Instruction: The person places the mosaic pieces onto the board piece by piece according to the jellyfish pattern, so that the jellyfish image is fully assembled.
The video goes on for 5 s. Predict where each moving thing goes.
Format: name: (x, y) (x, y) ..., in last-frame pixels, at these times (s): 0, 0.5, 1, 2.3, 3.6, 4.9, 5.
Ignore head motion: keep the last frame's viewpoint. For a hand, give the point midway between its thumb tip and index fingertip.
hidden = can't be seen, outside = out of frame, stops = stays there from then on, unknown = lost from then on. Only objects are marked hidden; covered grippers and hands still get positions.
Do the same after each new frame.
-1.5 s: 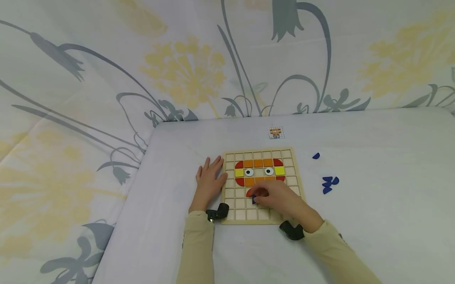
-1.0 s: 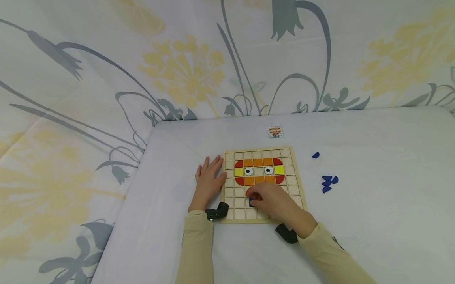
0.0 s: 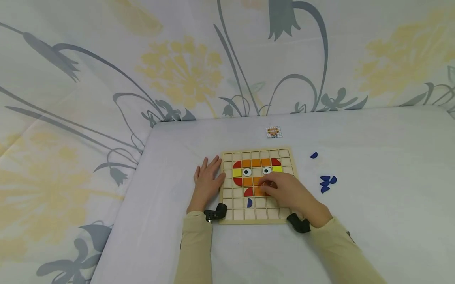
blue semicircle mosaic piece: (333, 180) hidden hidden (338, 171) (273, 187) (250, 216) (250, 216)
right hand: (261, 187) (293, 175) (315, 175) (336, 174) (273, 187) (249, 211) (249, 211)

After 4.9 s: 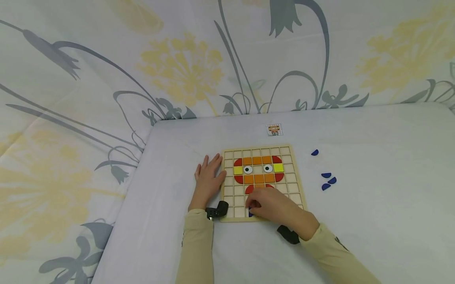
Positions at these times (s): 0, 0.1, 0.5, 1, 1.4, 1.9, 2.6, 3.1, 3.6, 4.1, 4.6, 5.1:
blue semicircle mosaic piece: (326, 175) (326, 175) (326, 175) (326, 175) hidden hidden (325, 172) (323, 168) (308, 168) (284, 179) (266, 196) (262, 201)
right hand: (250, 209) (250, 209) (252, 205) (271, 184) (297, 171) (318, 169) (323, 174) (324, 168) (308, 167) (285, 177) (266, 192) (261, 198)

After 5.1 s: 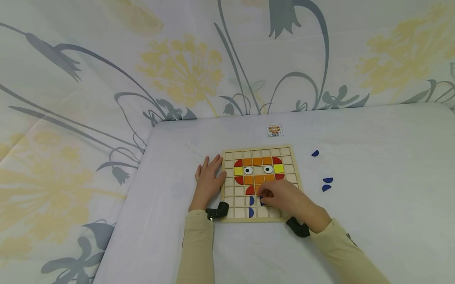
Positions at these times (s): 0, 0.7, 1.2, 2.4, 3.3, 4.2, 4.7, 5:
blue semicircle mosaic piece: (328, 180) (328, 180) (328, 180) (328, 180) (328, 180) (331, 174) (310, 179) (293, 182)
right hand: (261, 199) (261, 199) (261, 200) (309, 171) (334, 179) (331, 174) (309, 175) (292, 179)

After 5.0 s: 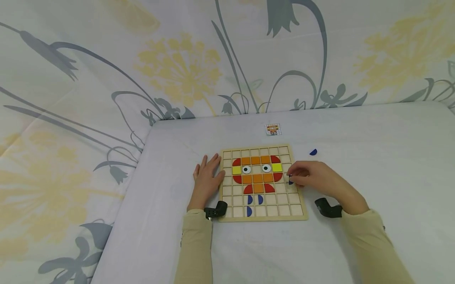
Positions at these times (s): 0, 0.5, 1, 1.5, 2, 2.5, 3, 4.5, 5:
blue semicircle mosaic piece: (291, 181) (269, 199) (263, 209) stops
right hand: (290, 178) (268, 195) (261, 204) (261, 206) (260, 208) (266, 197) (298, 178) (322, 182) (319, 180)

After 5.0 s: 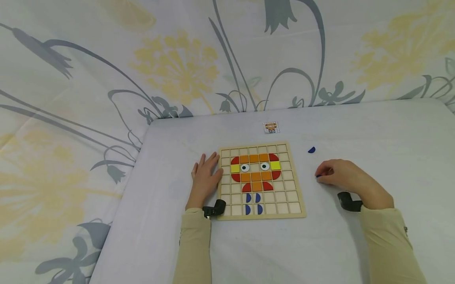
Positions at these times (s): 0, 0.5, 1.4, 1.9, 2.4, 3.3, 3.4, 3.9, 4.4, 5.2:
blue semicircle mosaic piece: (318, 177) (308, 174) (279, 186) (271, 198) stops
right hand: (318, 178) (307, 177) (279, 188) (270, 195) (269, 195) (274, 183) (279, 177) (305, 159) (314, 151) (310, 155)

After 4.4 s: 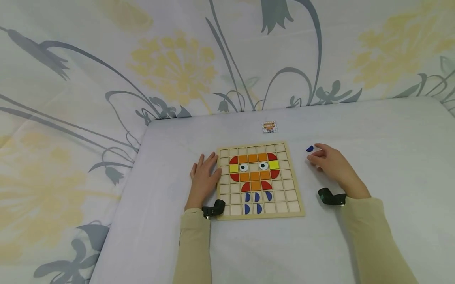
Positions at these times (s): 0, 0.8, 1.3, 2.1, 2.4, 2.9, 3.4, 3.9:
blue semicircle mosaic piece: (310, 149) (308, 154) (305, 156) (277, 178) (269, 185) (271, 201) (272, 208) (271, 208)
right hand: (312, 150) (308, 154) (304, 158) (278, 178) (269, 184) (270, 197) (270, 203) (270, 203)

